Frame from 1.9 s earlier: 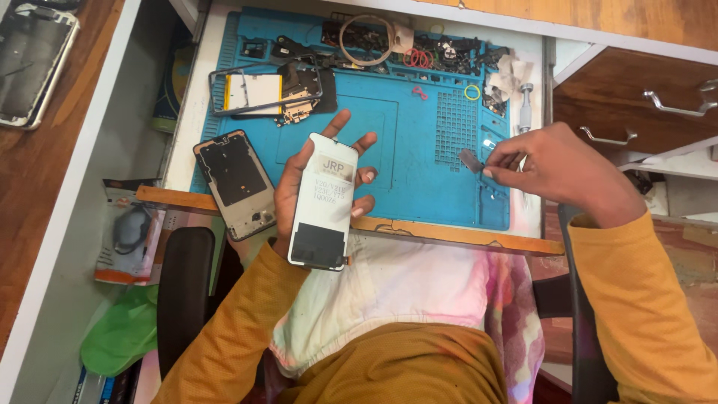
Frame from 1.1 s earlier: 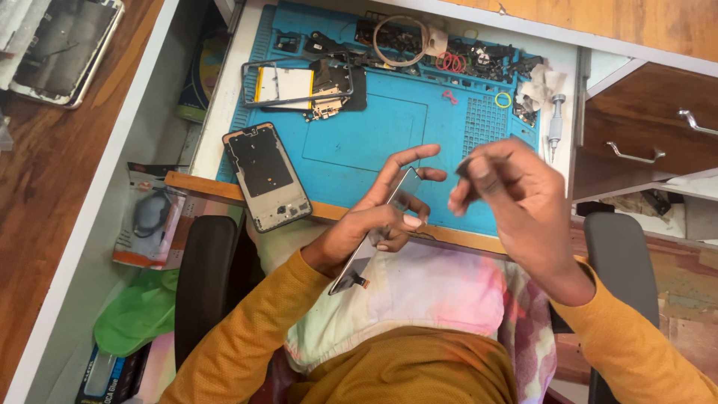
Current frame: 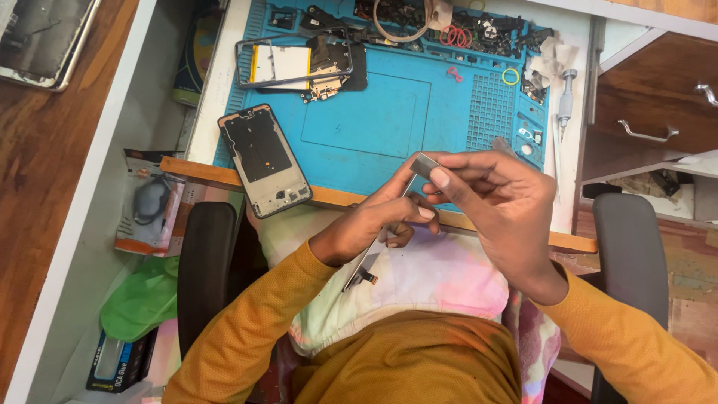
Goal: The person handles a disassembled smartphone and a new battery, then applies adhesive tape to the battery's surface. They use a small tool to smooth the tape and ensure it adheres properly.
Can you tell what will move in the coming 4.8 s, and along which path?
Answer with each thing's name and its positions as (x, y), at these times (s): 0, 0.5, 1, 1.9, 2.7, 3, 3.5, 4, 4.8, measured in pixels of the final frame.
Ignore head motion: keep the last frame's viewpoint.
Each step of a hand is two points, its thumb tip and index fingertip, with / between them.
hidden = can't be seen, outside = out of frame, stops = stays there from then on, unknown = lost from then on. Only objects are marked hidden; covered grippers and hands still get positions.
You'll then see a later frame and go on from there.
left hand: (418, 208)/(434, 155) (422, 209)/(441, 168) (421, 207)/(447, 174) (422, 213)/(449, 177) (421, 211)/(443, 193) (421, 213)/(446, 189) (424, 214)/(449, 185) (423, 207)/(439, 191) (416, 202)/(437, 203)
right hand: (444, 176)/(438, 159) (442, 178)/(437, 164) (444, 181)/(438, 175) (443, 178)/(439, 165) (441, 182)/(434, 169) stops

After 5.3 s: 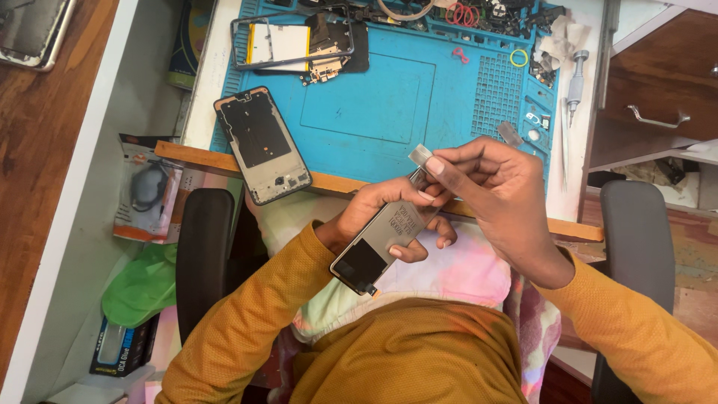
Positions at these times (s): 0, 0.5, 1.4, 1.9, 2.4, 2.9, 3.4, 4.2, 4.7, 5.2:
phone display panel with JRP print: (386, 232) (387, 233) (388, 233) (387, 234) (388, 229) (392, 221) (391, 224) (387, 226) (392, 222) (394, 210)
small metal razor blade: (422, 156) (420, 156) (419, 158) (418, 158) (428, 149) (453, 137) (441, 153) hidden hidden hidden
left hand: (426, 193)/(443, 195) (428, 194)/(437, 198) (429, 194)/(433, 200) (427, 193)/(437, 199) (423, 195)/(434, 191) (423, 204)/(462, 153) (425, 209)/(457, 151) (407, 204)/(485, 163) (408, 161)/(477, 152) (403, 143)/(449, 132)
right hand: (440, 167)/(435, 158) (439, 166)/(433, 160) (435, 169)/(432, 163) (435, 170)/(431, 167) (449, 160)/(442, 153) (457, 166)/(457, 149) (440, 175)/(443, 164) (622, 85)/(618, 88) outside (595, 65)/(584, 80)

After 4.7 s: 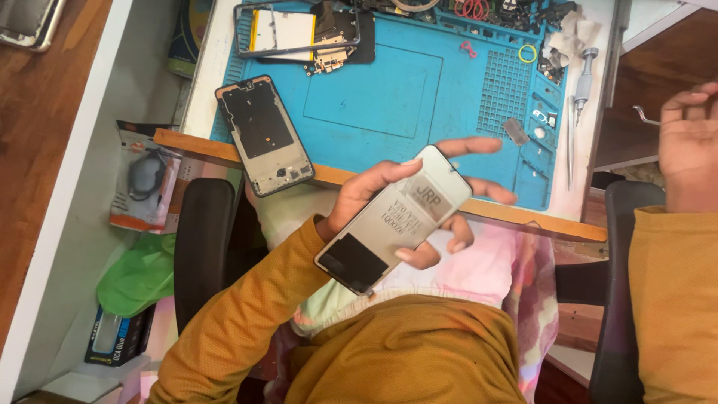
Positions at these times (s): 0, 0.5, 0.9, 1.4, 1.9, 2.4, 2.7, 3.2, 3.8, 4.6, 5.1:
phone display panel with JRP print: (394, 220) (396, 208) (390, 204) (390, 198) (387, 195) (382, 191) (382, 191) (383, 193) (381, 176) (407, 168) (408, 169)
small metal razor blade: (515, 131) (515, 131) (515, 131) (515, 131) (515, 131) (515, 131) (524, 124) (553, 87) stops
left hand: (412, 158)/(483, 151) (408, 140)/(455, 130) (399, 127)/(451, 113) (398, 127)/(452, 113) (391, 124)/(442, 111) (383, 120)/(427, 113) (384, 119)/(427, 113) (377, 111)/(429, 111) (344, 95)/(409, 66) (379, 108)/(386, 127) (354, 89)/(361, 75)
right hand: outside (604, 66)/(592, 80) (561, 83)/(563, 66) (558, 85)/(553, 73) (556, 88)/(557, 75) (505, 133)/(523, 114) (518, 129)/(532, 117) (559, 90)/(573, 77) (418, 216)/(404, 218) (429, 206)/(424, 211) (436, 204)/(430, 212)

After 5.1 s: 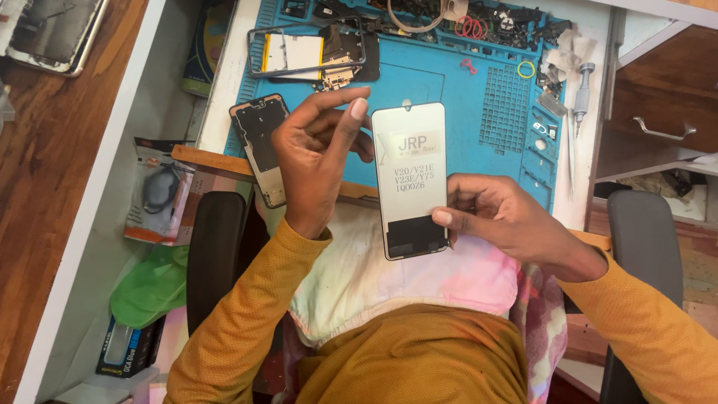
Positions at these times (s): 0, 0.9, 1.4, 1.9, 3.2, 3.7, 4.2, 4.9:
phone display panel with JRP print: (411, 182) (417, 180) (423, 176) (414, 183) (424, 165) (433, 207) (426, 164) (442, 160)
left hand: (359, 107)/(365, 94) (366, 116)/(368, 96) (341, 115)/(365, 126) (384, 136)/(378, 152) (363, 107)/(365, 106) (403, 153)/(400, 120) (386, 128)/(382, 106) (401, 147)/(394, 118)
right hand: (439, 216)/(433, 223) (442, 211)/(436, 221) (446, 208)/(435, 213) (441, 215)/(439, 224) (457, 201)/(449, 207) (473, 185)/(457, 201) (477, 178)/(463, 144) (483, 158)/(481, 141)

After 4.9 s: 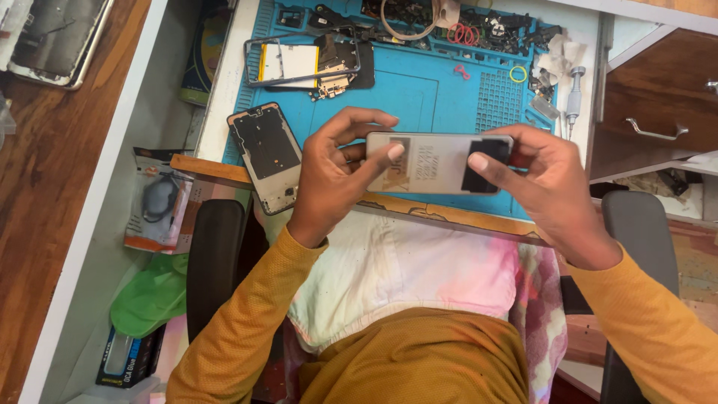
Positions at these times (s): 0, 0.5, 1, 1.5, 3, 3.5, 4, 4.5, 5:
phone display panel with JRP print: (438, 164) (444, 171) (448, 176) (457, 168) (472, 167) (470, 170) (459, 180) (446, 189) (442, 191)
left hand: (398, 151)/(390, 123) (406, 159)/(397, 130) (413, 164)/(406, 136) (401, 158)/(393, 127) (430, 187)/(445, 132) (434, 192)/(437, 123) (411, 158)/(420, 131) (404, 158)/(415, 143) (403, 158)/(411, 148)
right hand: (478, 161)/(476, 144) (493, 141)/(483, 138) (521, 141)/(528, 120) (521, 151)/(520, 119) (493, 172)/(495, 172) (491, 174)/(494, 176) (480, 182)/(480, 183) (466, 191)/(466, 189) (460, 196)/(461, 194)

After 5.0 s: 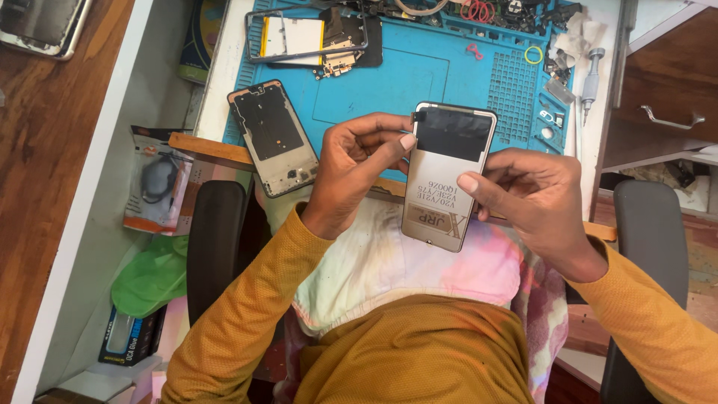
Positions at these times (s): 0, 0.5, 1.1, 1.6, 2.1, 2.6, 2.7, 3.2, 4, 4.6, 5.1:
left hand: (409, 141)/(418, 132) (407, 143)/(417, 129) (405, 139)/(415, 133) (406, 139)/(414, 133) (406, 140)/(416, 132) (404, 138)/(412, 138) (403, 140)/(412, 137) (410, 133)/(414, 139) (394, 128)/(404, 124) (409, 125)/(412, 125) (408, 139)/(414, 132)

